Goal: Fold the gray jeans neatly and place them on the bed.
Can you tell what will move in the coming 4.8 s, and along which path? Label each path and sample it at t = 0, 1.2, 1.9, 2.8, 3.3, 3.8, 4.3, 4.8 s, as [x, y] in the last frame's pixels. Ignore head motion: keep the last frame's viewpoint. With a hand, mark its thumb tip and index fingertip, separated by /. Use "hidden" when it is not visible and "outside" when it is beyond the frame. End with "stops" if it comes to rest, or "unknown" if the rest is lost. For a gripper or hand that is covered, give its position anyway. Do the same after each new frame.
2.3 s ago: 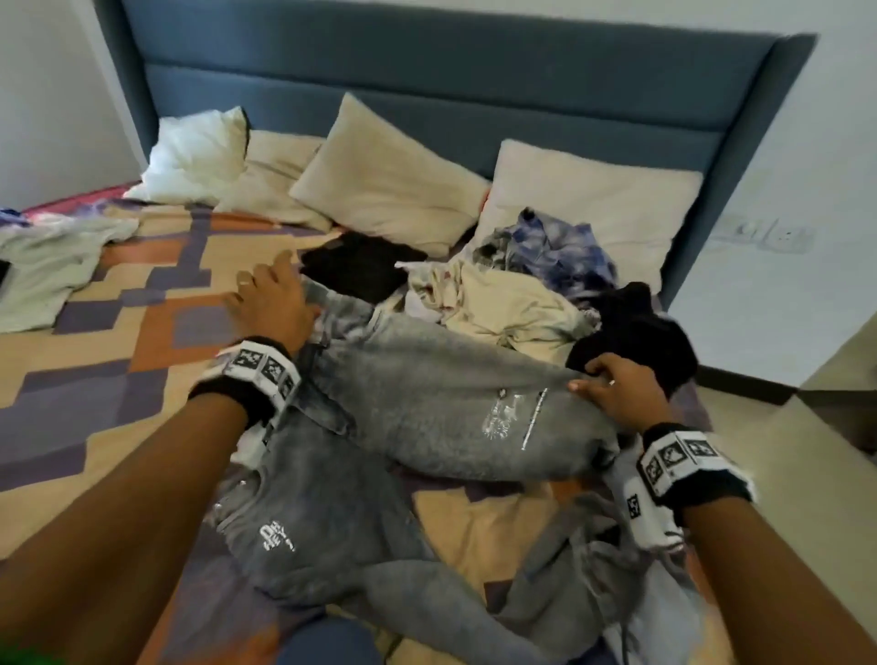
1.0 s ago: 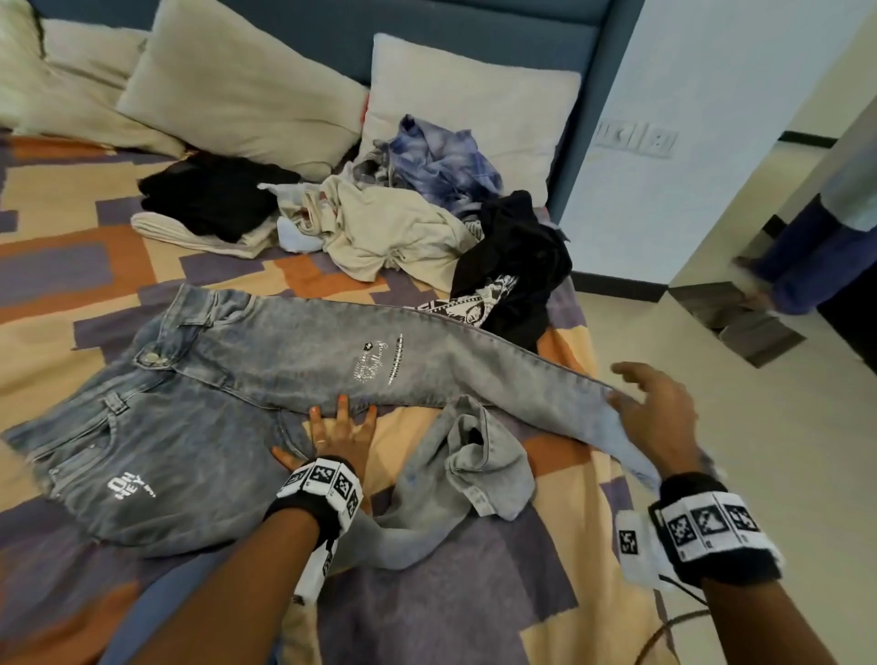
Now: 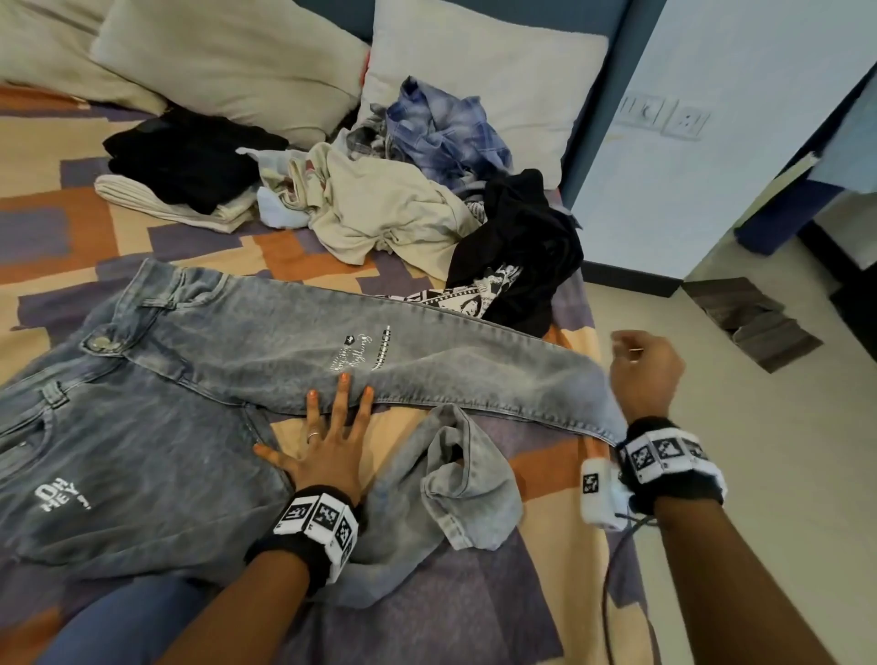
gray jeans: [274, 384] [256, 424] [257, 483] [290, 440] [308, 433] [296, 430] [293, 414] [282, 416]
left hand: [360, 461]/[369, 386] [448, 543]/[444, 534] [462, 641]/[488, 624] [377, 523]/[385, 508] [412, 495]/[411, 463] [233, 381]/[232, 386] [66, 404]/[19, 416] [30, 374]/outside
right hand: [620, 348]/[614, 341] [680, 589]/[700, 601] outside [624, 574]/[662, 619] [629, 500]/[633, 482] [526, 504]/[544, 482] [358, 382]/[370, 385] [377, 352]/[378, 350]

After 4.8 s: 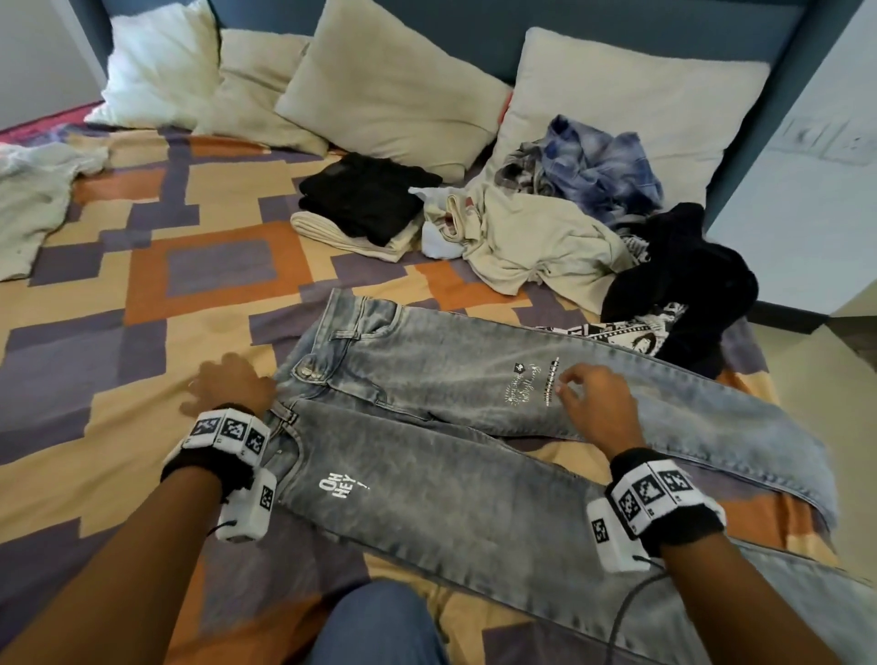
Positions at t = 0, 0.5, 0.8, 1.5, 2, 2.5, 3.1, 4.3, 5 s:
gray jeans: [459, 439] [469, 433] [472, 407] [479, 464] [513, 517] [498, 495] [505, 501] [512, 502] [522, 526]
left hand: [273, 385]/[250, 392] [354, 309]/[339, 313] [329, 287]/[318, 288] [247, 361]/[253, 351] [282, 425]/[273, 425] [657, 624]/[626, 536] [647, 632]/[640, 615] [619, 595]/[626, 581] [603, 642]/[634, 592]
right hand: [560, 387]/[558, 385] [569, 364]/[576, 343] [584, 321]/[590, 316] [629, 517]/[625, 506] [586, 603]/[587, 592] [728, 502]/[718, 527] [818, 559]/[807, 558] [876, 579]/[853, 582] outside

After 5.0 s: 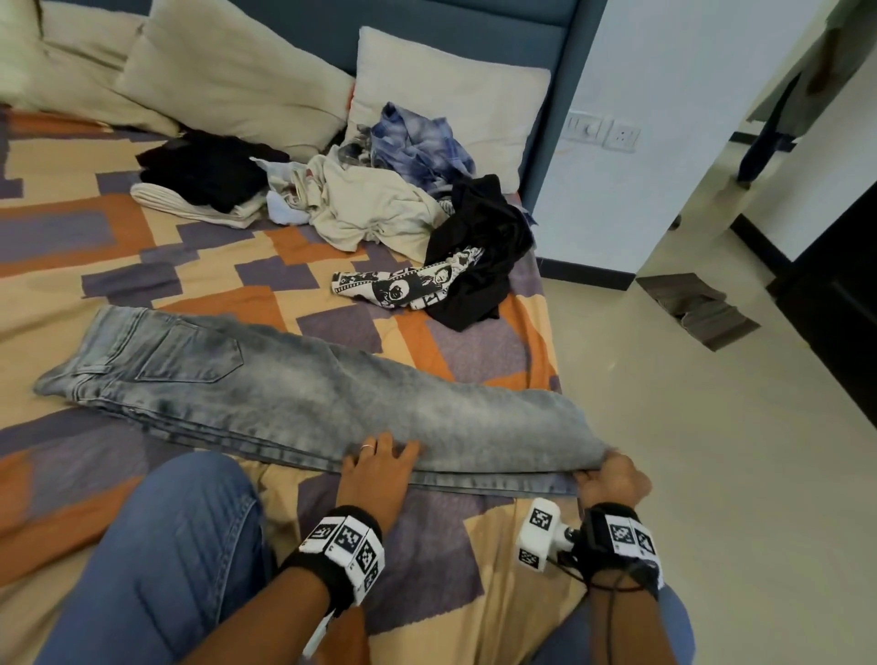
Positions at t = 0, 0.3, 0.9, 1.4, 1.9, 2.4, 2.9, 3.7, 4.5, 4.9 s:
gray jeans: [329, 404] [336, 401] [340, 404] [335, 405] [334, 405] [333, 402] [317, 401] [325, 393] [244, 390] [251, 396]
left hand: [391, 477]/[416, 439] [410, 472]/[411, 450] [402, 483]/[405, 466] [416, 517]/[453, 464] [410, 516]/[449, 463] [415, 514]/[459, 447] [419, 515]/[451, 445] [408, 434]/[414, 416] [123, 350]/[117, 354] [108, 335]/[83, 340]
right hand: [605, 452]/[601, 449] [612, 468]/[614, 464] [621, 483]/[608, 492] [546, 461]/[546, 468] [600, 446]/[594, 454] [615, 496]/[610, 493] [542, 458]/[531, 467] [553, 408]/[564, 389] [288, 403]/[296, 386] [377, 379]/[375, 365]

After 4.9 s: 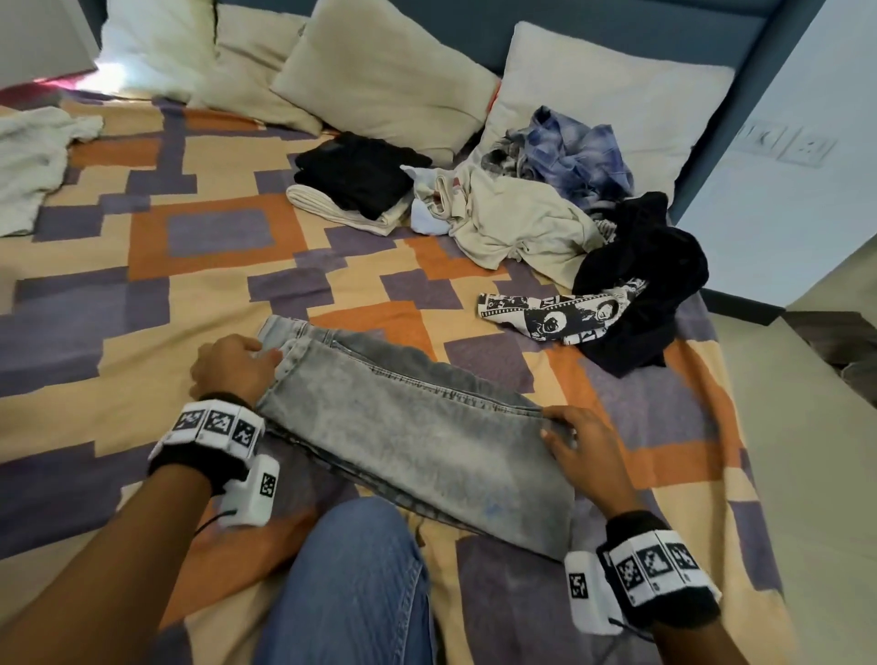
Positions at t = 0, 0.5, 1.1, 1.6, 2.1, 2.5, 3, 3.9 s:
gray jeans: [411, 432] [419, 434] [413, 432] [483, 415] [582, 464] [584, 471] [577, 469] [577, 464]
left hand: [284, 351]/[259, 351] [318, 354]/[299, 347] [317, 367]/[255, 361] [369, 333]/[341, 334] [491, 398]/[464, 355] [590, 483]/[559, 418] [561, 486]/[549, 420] [475, 406]/[456, 381]
right hand: [545, 432]/[541, 414] [550, 433]/[549, 428] [535, 452]/[540, 470] [642, 427]/[648, 441] [721, 500]/[739, 488] [637, 497]/[649, 455] [619, 492]/[660, 455] [713, 520]/[756, 507]

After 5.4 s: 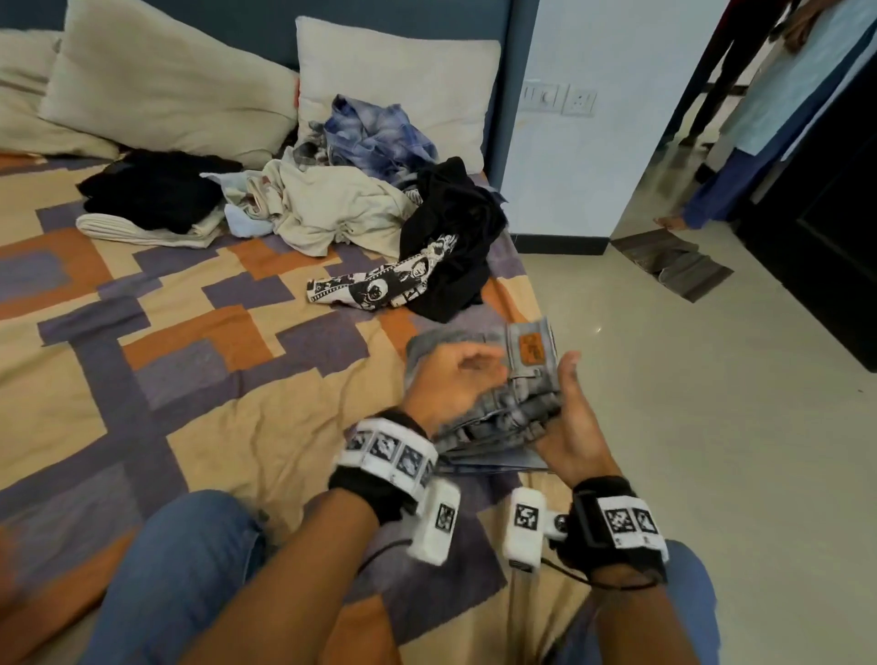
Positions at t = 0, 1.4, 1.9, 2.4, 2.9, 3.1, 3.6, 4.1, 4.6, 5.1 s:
gray jeans: [486, 395] [491, 400] [419, 382] [419, 402] [418, 400] [419, 399] [419, 397] [420, 400] [421, 397] [415, 430]
left hand: [503, 374]/[502, 357] [449, 351]/[428, 369] [387, 440]/[381, 436] [354, 445]/[349, 450] [327, 434]/[325, 442] [330, 429]/[327, 441] [335, 352]/[349, 372] [389, 329]/[389, 343] [370, 348]/[363, 383] [387, 433]/[389, 420]
right hand: [562, 350]/[506, 376] [547, 411]/[550, 421] [484, 313]/[487, 301] [479, 430]/[489, 444] [498, 433]/[503, 446] [503, 439]/[501, 451] [508, 356]/[507, 381] [464, 343]/[471, 352] [470, 372]/[481, 406] [486, 421]/[474, 415]

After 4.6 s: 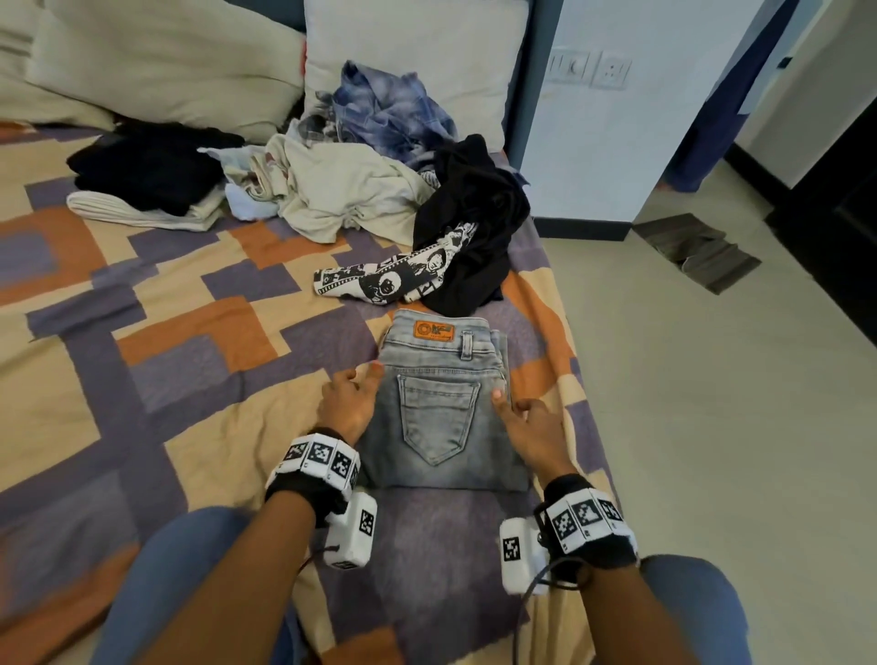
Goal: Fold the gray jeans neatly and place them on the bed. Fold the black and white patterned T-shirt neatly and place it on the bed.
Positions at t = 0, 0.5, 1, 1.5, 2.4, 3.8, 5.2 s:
gray jeans: [438, 407] [434, 448] [313, 303] [178, 177] [156, 143] stops
black and white patterned T-shirt: [397, 276] [397, 276] [397, 276] [397, 276] [397, 276] [397, 276] [297, 311]
black garment: [473, 213] [473, 213] [473, 213] [473, 213] hidden [463, 217] [439, 282]
left hand: [383, 352]/[374, 386] [402, 450]/[404, 433] [237, 295]/[266, 284] [138, 178]/[155, 164] [150, 169]/[131, 174] [364, 218]/[324, 183] [191, 272]/[188, 281]
right hand: [493, 384]/[502, 418] [513, 445]/[497, 433] [363, 320]/[360, 306] [217, 169]/[224, 160] [216, 166]/[221, 151] [429, 149]/[435, 129] [409, 329]/[471, 265]

